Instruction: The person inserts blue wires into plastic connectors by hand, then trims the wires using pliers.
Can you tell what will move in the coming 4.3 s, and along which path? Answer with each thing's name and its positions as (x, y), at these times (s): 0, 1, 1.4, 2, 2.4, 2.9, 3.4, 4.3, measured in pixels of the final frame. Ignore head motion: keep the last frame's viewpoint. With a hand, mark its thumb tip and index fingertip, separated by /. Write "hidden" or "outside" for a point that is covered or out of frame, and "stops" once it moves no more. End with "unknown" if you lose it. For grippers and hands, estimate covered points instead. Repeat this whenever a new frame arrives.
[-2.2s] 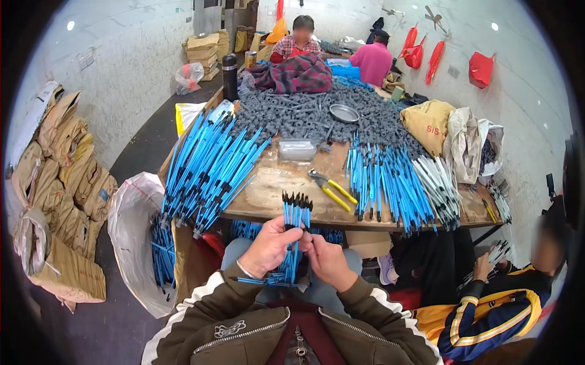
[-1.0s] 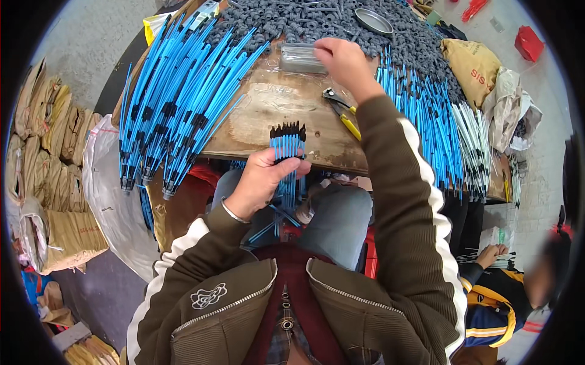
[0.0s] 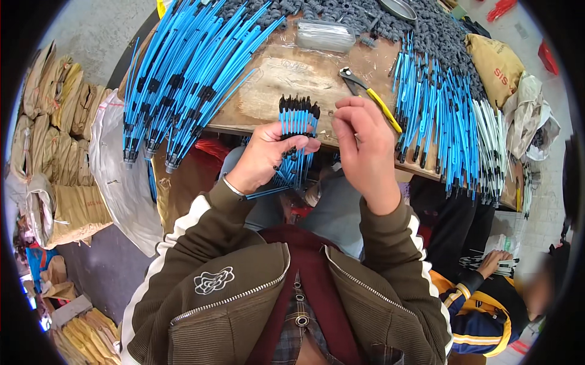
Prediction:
thin metal wire: (329, 112) (323, 104) (321, 104) (321, 104) (320, 102) (314, 102) (309, 105) hidden
right hand: (338, 118)/(339, 111) (337, 115)/(330, 101) (338, 112)/(332, 100) (339, 112)/(327, 102) (342, 112)/(329, 100) (327, 110)/(322, 101) (326, 112)/(318, 101) (312, 117)/(305, 86)

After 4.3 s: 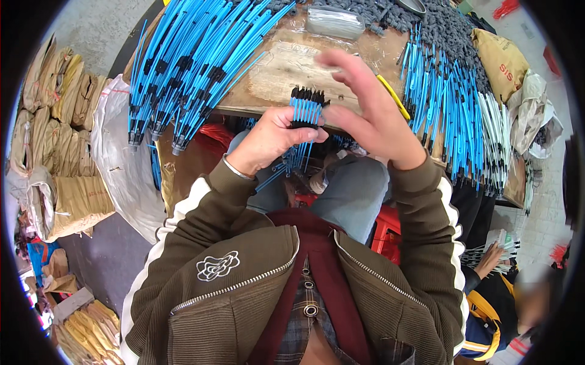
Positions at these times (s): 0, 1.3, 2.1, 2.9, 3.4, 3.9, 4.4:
bundle of blue ribs with black connectors: (305, 123) (308, 130) (312, 128) (317, 135) (315, 132) (312, 132) (310, 135)
thin metal wire: hidden hidden (357, 107) (358, 110) (354, 111) (341, 103) (336, 108)
left hand: (316, 135)/(324, 122) (313, 155)/(326, 128) (321, 151)/(333, 127) (324, 155)/(337, 133) (323, 155)/(334, 134) (319, 151)/(330, 133) (319, 151)/(331, 138)
right hand: (329, 99)/(323, 69) (386, 70)/(377, 66) (381, 131)/(372, 110) (384, 129)/(371, 112) (373, 124)/(366, 111) (363, 117)/(351, 102) (354, 116)/(346, 105)

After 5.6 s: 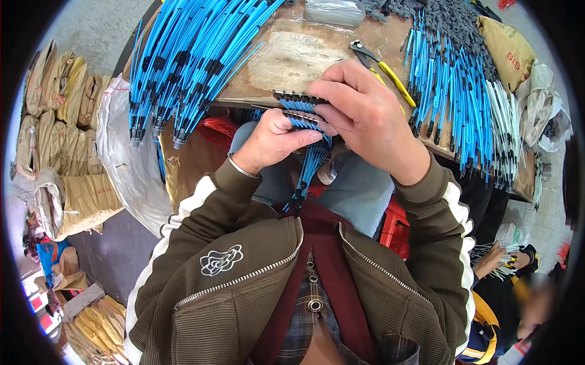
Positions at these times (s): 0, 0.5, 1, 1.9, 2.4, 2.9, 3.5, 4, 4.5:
bundle of blue ribs with black connectors: (306, 121) (309, 127) (311, 123) (292, 165) (295, 144) (301, 149) (301, 148) (293, 143) (293, 143)
thin metal wire: (302, 115) (305, 123) (308, 117) (268, 231) (273, 213) (286, 206) (285, 202) (279, 198) (274, 199)
thin metal wire: (303, 97) (308, 104) (319, 97) (296, 202) (297, 173) (308, 162) (306, 161) (300, 155) (298, 156)
thin metal wire: hidden hidden hidden hidden hidden (358, 108) (348, 98) (339, 90) (333, 85)
left hand: (318, 137)/(327, 130) (320, 142)/(328, 133) (321, 134)/(329, 128) (285, 200)/(314, 180) (293, 170)/(299, 161) (303, 167)/(304, 163) (305, 173)/(309, 163) (298, 169)/(305, 161) (296, 165)/(296, 162)
right hand: (326, 110)/(313, 88) (327, 117)/(321, 100) (359, 101)/(365, 97) (393, 32)/(392, 21) (340, 2)/(346, 5) (375, 118)/(369, 108) (366, 108)/(361, 99) (356, 100)/(350, 93) (349, 91)/(344, 85)

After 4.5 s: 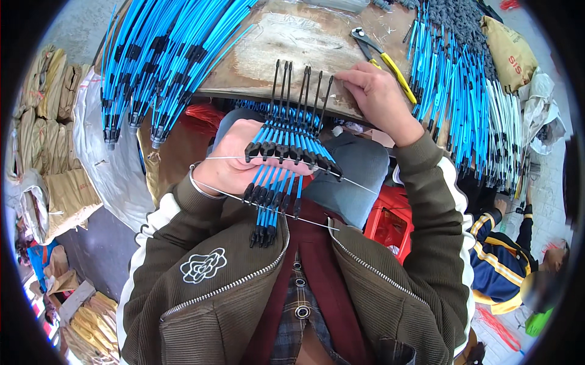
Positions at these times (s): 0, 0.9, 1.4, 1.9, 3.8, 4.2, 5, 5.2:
bundle of blue ribs with black connectors: (287, 144) (284, 138) (279, 135) (286, 139) (288, 132) stops
thin metal wire: (267, 207) (260, 193) (259, 187) (265, 184) (269, 174) stops
thin metal wire: (292, 159) (287, 146) (283, 141) (291, 143) (297, 132) (298, 132) (293, 134) (292, 133)
thin metal wire: (329, 75) (317, 64) (310, 59) (330, 74) hidden (329, 73) (316, 71) (314, 70)
left hand: (291, 168)/(290, 165) (286, 163)/(295, 154) (282, 161)/(300, 148) (292, 167)/(304, 154) (297, 160)/(308, 152) (298, 158)/(309, 150) (293, 156)/(309, 145) (293, 157)/(310, 146)
right hand: (346, 82)/(341, 75) (334, 73)/(329, 63) (329, 66)/(320, 54) (352, 79)/(337, 73) unknown

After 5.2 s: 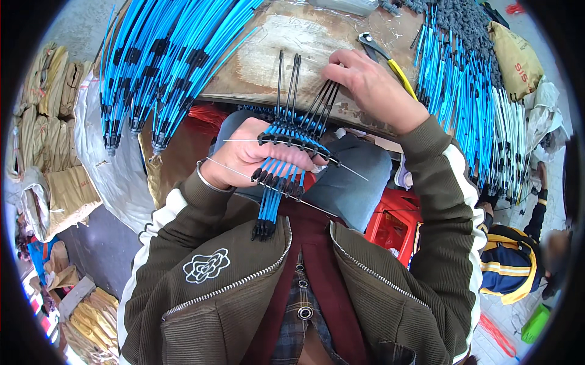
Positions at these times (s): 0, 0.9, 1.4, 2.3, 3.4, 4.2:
bundle of blue ribs with black connectors: (292, 142) (289, 138) (285, 142) (283, 136) (300, 178) (311, 171)
thin metal wire: (271, 187) (268, 181) (261, 185) (256, 177) (289, 180) (307, 147)
thin metal wire: (297, 146) (291, 138) (285, 143) (284, 138) (300, 158) (314, 137)
thin metal wire: (320, 76) (302, 55) (297, 54) (287, 48) hidden hidden
left hand: (298, 171)/(314, 159) (295, 169)/(312, 158) (287, 171)/(298, 163) (284, 159)/(296, 155) (307, 208)/(316, 203) (313, 194)/(319, 170)
right hand: (346, 81)/(332, 74) (329, 73)/(310, 66) (328, 74)/(312, 69) (316, 66)/(298, 62) (311, 191)/(297, 186) (292, 181)/(326, 149)

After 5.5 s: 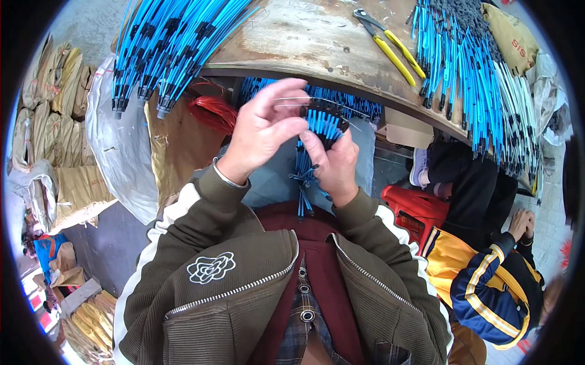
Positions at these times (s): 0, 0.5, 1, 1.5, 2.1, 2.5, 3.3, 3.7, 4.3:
bundle of blue ribs with black connectors: (320, 135) (315, 130) (316, 126) (314, 127) (310, 135) (312, 127) (309, 130) (301, 125) (296, 125)
thin metal wire: (315, 109) (326, 109) (318, 112) (315, 110) (317, 111) (320, 106) (315, 106) (307, 89) (303, 92)
gray plastic hub: hidden hidden hidden outside (283, 93) (288, 87) (284, 93) (277, 89) (274, 89)
left hand: (307, 111)/(315, 98) (302, 103)/(307, 90) outside outside (271, 96)/(287, 65) (280, 100)/(290, 64) (288, 112)/(286, 75) (283, 108)/(275, 74) (274, 108)/(270, 78)
right hand: (300, 134)/(315, 119) (300, 131)/(317, 118) (303, 127)/(319, 113) (301, 130)/(316, 116) (297, 137)/(308, 124) (298, 129)/(312, 117) (291, 130)/(311, 119) (292, 122)/(304, 116) (290, 121)/(298, 112)

